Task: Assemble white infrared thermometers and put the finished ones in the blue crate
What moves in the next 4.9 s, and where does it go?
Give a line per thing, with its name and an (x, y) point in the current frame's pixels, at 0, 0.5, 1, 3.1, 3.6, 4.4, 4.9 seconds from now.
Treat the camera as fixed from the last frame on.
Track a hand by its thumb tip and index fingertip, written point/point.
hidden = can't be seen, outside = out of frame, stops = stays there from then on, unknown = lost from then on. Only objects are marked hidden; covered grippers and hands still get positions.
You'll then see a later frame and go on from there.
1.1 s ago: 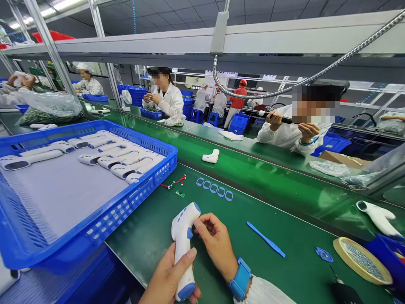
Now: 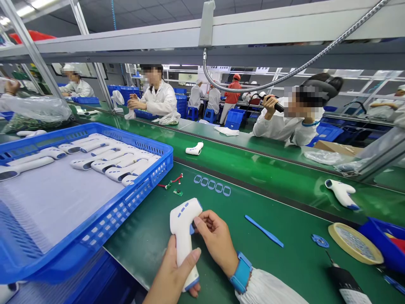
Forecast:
white and blue infrared thermometer: (184, 237) (187, 242) (184, 242) hidden hidden (221, 284) (223, 284)
small white wiping cloth: hidden hidden hidden outside outside (247, 244) (234, 244)
left hand: (200, 243)/(185, 231) (200, 244)/(195, 240) (189, 238)/(190, 241) unknown
right hand: (196, 218)/(197, 224) (202, 220)/(203, 224) (206, 220)/(206, 226) outside unknown

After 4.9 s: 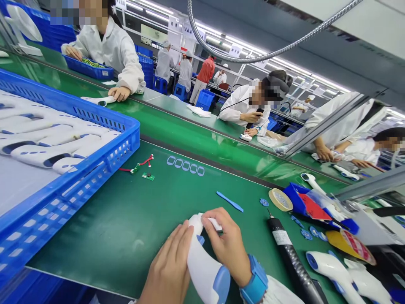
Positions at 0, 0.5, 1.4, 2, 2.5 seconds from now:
small white wiping cloth: (211, 222) (213, 218) (214, 225) (213, 232) (217, 219)
right hand: (204, 221)/(200, 224) (209, 217)/(205, 220) (208, 223)/(203, 228) (207, 223)/(202, 229) (212, 213)/(210, 220)

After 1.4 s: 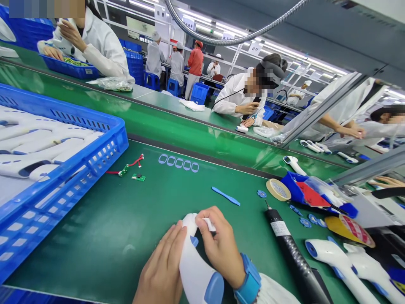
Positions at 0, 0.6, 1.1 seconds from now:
right hand: (200, 222)/(196, 228) (200, 223)/(196, 229) (205, 211)/(203, 218)

